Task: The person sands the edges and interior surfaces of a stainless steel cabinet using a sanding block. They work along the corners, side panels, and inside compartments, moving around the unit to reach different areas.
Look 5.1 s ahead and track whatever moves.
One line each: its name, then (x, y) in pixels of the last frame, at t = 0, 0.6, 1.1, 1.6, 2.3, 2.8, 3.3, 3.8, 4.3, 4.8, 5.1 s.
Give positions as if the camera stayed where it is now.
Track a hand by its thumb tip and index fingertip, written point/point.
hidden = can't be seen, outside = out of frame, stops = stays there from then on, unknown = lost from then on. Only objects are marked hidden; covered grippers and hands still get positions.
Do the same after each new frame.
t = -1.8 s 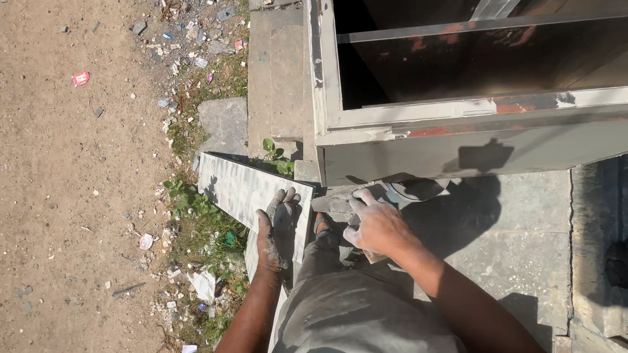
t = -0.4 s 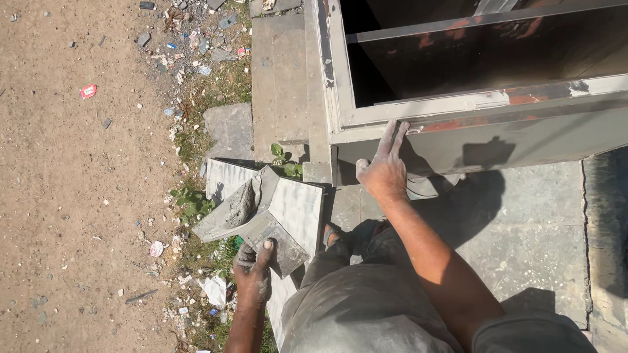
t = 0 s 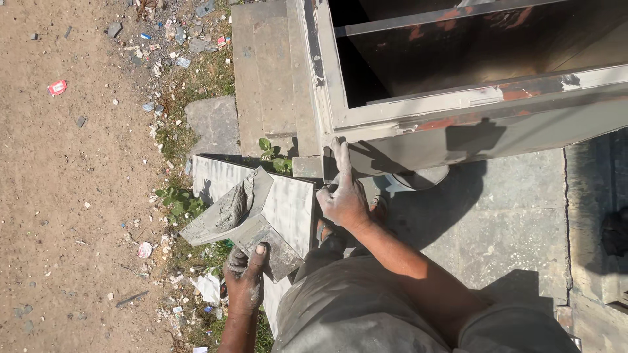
wide metal putty scraper: (249, 224) (251, 213) (241, 214) (245, 197) (229, 212) (231, 205) (229, 218) (236, 204) (296, 267) (294, 255) (252, 243)
left hand: (261, 248)/(260, 240) (260, 238)/(259, 227) (250, 236)/(251, 228) (257, 224)/(257, 211) (238, 238)/(234, 226) (245, 228)/(244, 216) (244, 241)/(240, 225) (252, 228)/(252, 218) (269, 297)/(288, 254) (282, 291)/(292, 250) (248, 288)/(244, 276)
right hand: (326, 191)/(351, 142) (303, 197)/(309, 143) (310, 137)/(295, 89) (316, 173)/(320, 144) (311, 132)/(299, 84) (313, 177)/(299, 141) (324, 125)/(303, 85) (330, 196)/(328, 185) (390, 271)/(349, 191) (371, 279)/(357, 229) (392, 163)/(435, 124)

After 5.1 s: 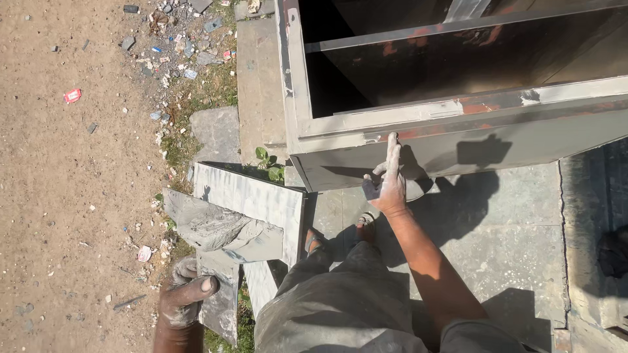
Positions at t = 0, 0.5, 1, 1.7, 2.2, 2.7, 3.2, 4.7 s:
wide metal putty scraper: (222, 247) (215, 249) (315, 232) (588, 134) (478, 170) (426, 175) (437, 171) (448, 86)
left hand: (214, 291)/(211, 279) (203, 281)/(216, 256) (292, 256)/(308, 235) (498, 140)/(544, 125) (426, 43)/(488, 19) (289, 97)/(330, 70) (244, 120)/(267, 96) (394, 232)/(353, 179)
right hand: (363, 173)/(399, 136) (262, 188)/(252, 148) (403, 250)/(363, 185) (581, 170)/(616, 134) (503, 182)/(486, 167) (441, 205)/(433, 163) (427, 193)/(432, 152) (478, 102)/(444, 106)

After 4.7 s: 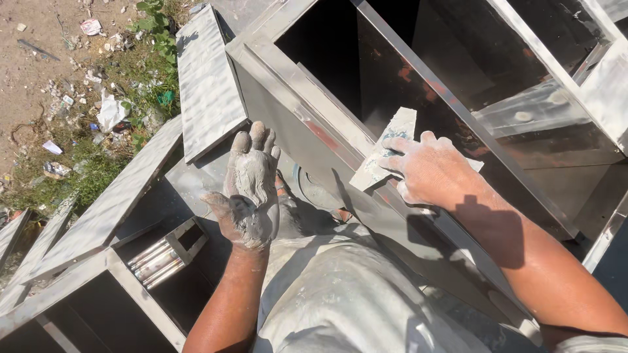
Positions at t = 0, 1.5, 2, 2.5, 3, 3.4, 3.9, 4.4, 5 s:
wide metal putty scraper: (402, 152) (375, 139) (365, 12) (466, 234) (366, 81) outside outside (396, 269) (348, 167)
left hand: (202, 196)/(243, 131) (183, 174)/(226, 139) (189, 170)/(233, 131) (195, 161)/(237, 138) (210, 173)/(253, 149) (409, 248)/(431, 233) (493, 338)/(491, 331) (252, 64)/(302, 64) (245, 32)/(293, 59)
right hand: (405, 186)/(384, 164) (387, 180)/(367, 152) (360, 36)/outside (506, 263)/(467, 231) (374, 132)/(362, 70) outside/(492, 349) outside (382, 286)/(410, 259) (305, 181)/(340, 164)

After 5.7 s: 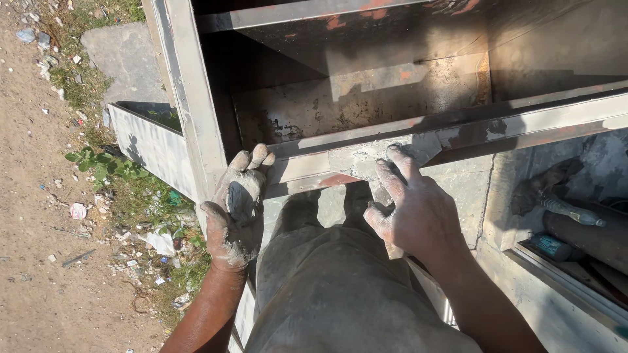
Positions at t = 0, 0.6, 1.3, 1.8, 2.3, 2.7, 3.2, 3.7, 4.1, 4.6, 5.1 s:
wide metal putty scraper: (385, 167) (448, 161) (404, 182) (584, 189) (621, 247) outside outside outside outside outside outside
left hand: (203, 207)/(246, 158) (236, 193)/(278, 144) (290, 189)/(322, 137) (358, 180)/(385, 141) outside outside outside outside outside outside unknown
right hand: (370, 211)/(381, 165) (432, 204)/(447, 159) (421, 215)/(398, 198) (601, 234)/(594, 189) (618, 266)/(609, 252) outside/(627, 232) outside outside outside outside unknown

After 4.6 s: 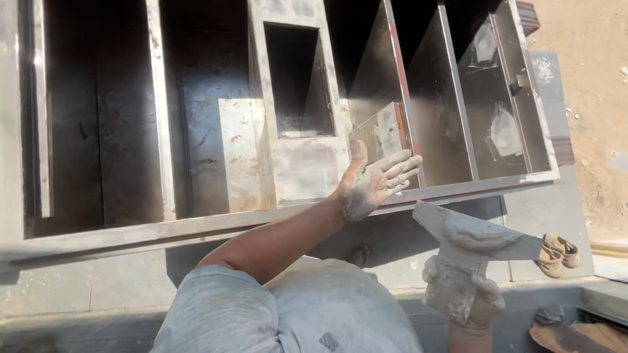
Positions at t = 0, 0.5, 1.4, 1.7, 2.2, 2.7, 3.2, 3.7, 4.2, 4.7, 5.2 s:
wide metal putty scraper: (469, 250) (409, 150) (249, 233) (326, 174) (281, 177) (298, 175) (305, 154) (281, 122) (293, 91) (282, 172) (294, 152)
left hand: (356, 144)/(413, 160) (359, 166)/(408, 139) (197, 264)/(186, 208) (190, 218)/(209, 174) (174, 226)/(197, 175) (187, 231)/(207, 188) (200, 222)/(210, 205) (204, 237)/(215, 212) (191, 230)/(218, 197) (199, 206)/(227, 171) (190, 207)/(231, 167)
right hand: (484, 276)/(457, 236) (431, 174)/(415, 163) (304, 245)/(275, 231) (342, 182)/(323, 176) (304, 192)/(276, 188) (327, 188)/(302, 186) (327, 165)/(298, 161) (308, 137)/(282, 131) (311, 110)/(283, 104) (307, 187)/(283, 183) (326, 167)/(300, 164)

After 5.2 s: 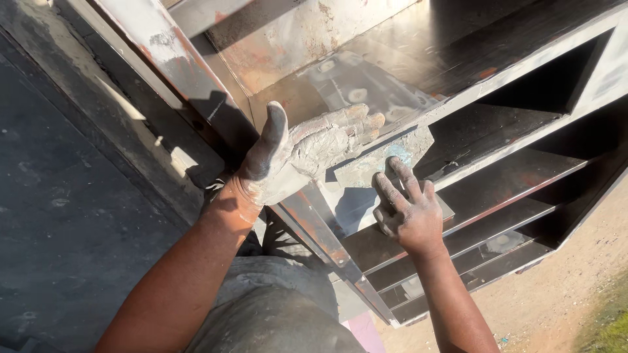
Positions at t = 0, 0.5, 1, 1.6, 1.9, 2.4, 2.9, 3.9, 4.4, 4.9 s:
wide metal putty scraper: (390, 165) (419, 144) (453, 123) (474, 130) (623, 81) (464, 142) (414, 213) (443, 283) (389, 258) (389, 262)
left hand: (266, 102)/(360, 115) (260, 110)/(341, 108) (248, 120)/(314, 107) (248, 125)/(328, 128) (258, 99)/(325, 112) (271, 68)/(372, 63) (295, 54)/(348, 43) (383, 205)/(426, 162) (335, 206)/(395, 154) unknown
right hand: (380, 217)/(378, 185) (412, 199)/(411, 166) (445, 177)/(445, 138) (475, 175)/(464, 141) (573, 102)/(581, 88) (444, 137)/(437, 133) (382, 226)/(391, 198) (418, 310)/(434, 275) (364, 265)/(365, 237) (375, 272)/(372, 244)

